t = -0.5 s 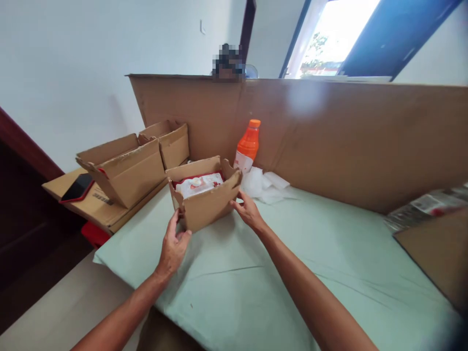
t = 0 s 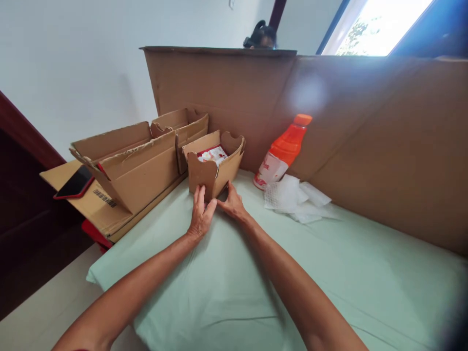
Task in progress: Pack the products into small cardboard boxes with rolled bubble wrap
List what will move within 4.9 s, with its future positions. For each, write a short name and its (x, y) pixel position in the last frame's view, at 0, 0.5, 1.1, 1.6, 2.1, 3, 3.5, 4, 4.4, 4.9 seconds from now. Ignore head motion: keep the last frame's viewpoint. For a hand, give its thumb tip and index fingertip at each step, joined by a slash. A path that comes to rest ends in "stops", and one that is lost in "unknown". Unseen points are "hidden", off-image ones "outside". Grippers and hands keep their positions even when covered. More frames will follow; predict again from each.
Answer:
cardboard box with white carton: outside outside outside outside outside outside (314, 285) (305, 290) (312, 283) (291, 269)
bubble wrap strip: hidden hidden hidden hidden hidden hidden hidden (299, 206) (349, 215) outside
left hand: (214, 199)/(206, 185) (210, 194)/(210, 184) (214, 205)/(213, 200) outside/(297, 319) outside outside (276, 298)/(259, 266) (258, 301)/(242, 265) (271, 297)/(254, 264) (276, 299)/(254, 264)
right hand: (211, 196)/(225, 178) (209, 183)/(217, 178) (203, 239)/(210, 221) outside/(427, 335) outside outside outside (310, 206)/(306, 201) (376, 231)/(360, 235) outside

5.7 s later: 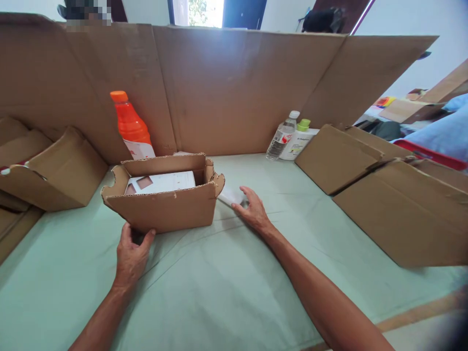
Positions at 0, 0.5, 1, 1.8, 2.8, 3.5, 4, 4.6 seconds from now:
bubble wrap strip: (233, 197) (235, 197) (231, 204) (272, 239) (288, 306) (238, 269) (235, 244) (234, 239)
left hand: (155, 228)/(144, 225) (156, 224)/(148, 219) (154, 225)/(148, 217) (227, 258)/(214, 217) outside (231, 330)/(227, 306) (223, 312)/(233, 288) (221, 277)/(231, 270)
right hand: (234, 203)/(238, 188) (244, 195)/(239, 194) (238, 201)/(235, 199) (310, 240)/(300, 235) (323, 190)/(306, 181) (278, 316)/(258, 273) (249, 255)/(242, 243) (247, 284)/(239, 272)

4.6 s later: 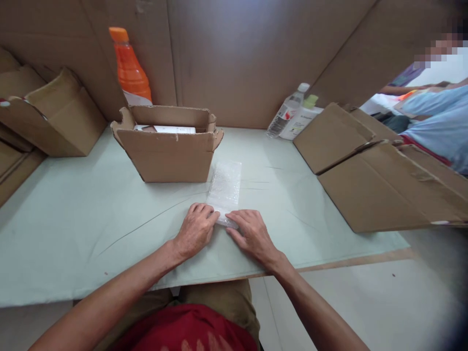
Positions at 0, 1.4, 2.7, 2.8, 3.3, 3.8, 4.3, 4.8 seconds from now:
cardboard box with white carton: (170, 147) (170, 147) (170, 147) (170, 147) (176, 147) (172, 182) (162, 189) (156, 189)
bubble wrap strip: (224, 195) (223, 221) (210, 244) (210, 244) (227, 227) (269, 196) (227, 174) (206, 165)
left hand: (209, 222)/(218, 219) (212, 240)/(217, 225) (202, 245)/(193, 220) (203, 246)/(194, 219) (164, 150)/(170, 127) (158, 201)/(173, 206) (131, 227)/(146, 223) (133, 233)/(147, 234)
right hand: (230, 227)/(225, 219) (228, 249)/(222, 239) (222, 248)/(219, 235) (221, 254)/(221, 229) (235, 229)/(230, 224) (285, 199)/(275, 188) (231, 162)/(230, 165) (202, 161)/(204, 166)

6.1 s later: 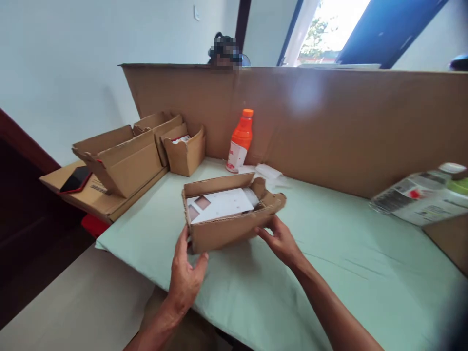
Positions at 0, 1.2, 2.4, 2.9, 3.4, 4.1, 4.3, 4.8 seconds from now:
cardboard box with white carton: (227, 214) (150, 177) (156, 178) stops
cardboard box with purple tissue packs: outside outside outside hidden hidden (321, 281) (280, 246) (235, 228)
left hand: (202, 251)/(188, 225) (157, 211)/(141, 198) (254, 231)/(251, 222) (286, 298)/(289, 272) (269, 297)/(276, 276) (245, 282)/(242, 257) (229, 251)/(224, 240) (212, 231)/(205, 220)
right hand: (254, 226)/(256, 220) (185, 204)/(189, 193) (277, 225)/(277, 224) unknown

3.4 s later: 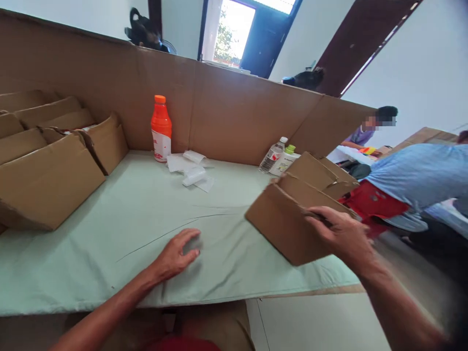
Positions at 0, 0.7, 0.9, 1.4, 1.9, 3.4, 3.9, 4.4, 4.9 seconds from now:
cardboard box with purple tissue packs: hidden (218, 225) (189, 212) (159, 211) (160, 209) (180, 198) (187, 189) (187, 187) (189, 180)
bubble wrap sheet: (197, 178) (197, 178) (197, 178) (197, 178) (197, 178) (197, 178) (197, 178) (241, 195) (276, 222)
left hand: (196, 252)/(202, 234) (174, 249)/(173, 231) (157, 230)/(154, 223) (136, 218)/(130, 211) (135, 224)/(132, 220) (152, 217)/(150, 212) (169, 210)/(158, 205) (169, 204)/(158, 193) (186, 235)/(184, 220)

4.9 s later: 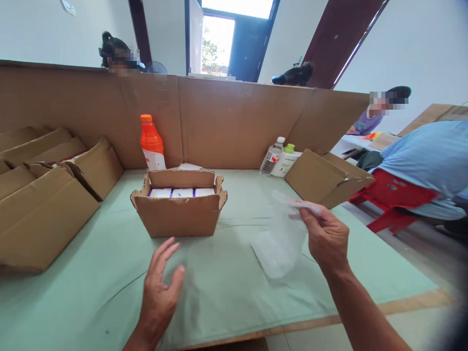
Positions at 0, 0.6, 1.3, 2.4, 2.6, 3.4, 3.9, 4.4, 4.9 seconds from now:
bubble wrap sheet: (282, 237) (252, 248) (194, 265) (192, 260) (168, 266) (168, 266) (171, 266) (167, 265) (175, 271)
left hand: (180, 265)/(177, 247) (217, 301)/(221, 296) (139, 240)/(135, 220) (150, 264)/(155, 257) (163, 264)/(169, 250) (147, 266)/(154, 262) (145, 268)/(155, 259) (136, 264)/(135, 266) (144, 278)/(151, 269)
right hand: (300, 209)/(295, 202) (291, 208)/(292, 204) (242, 250)/(242, 235) (236, 251)/(243, 259) (192, 265)/(199, 272) (178, 257)/(177, 253) (182, 241)/(182, 238) (190, 254)/(192, 254) (199, 273)/(192, 268)

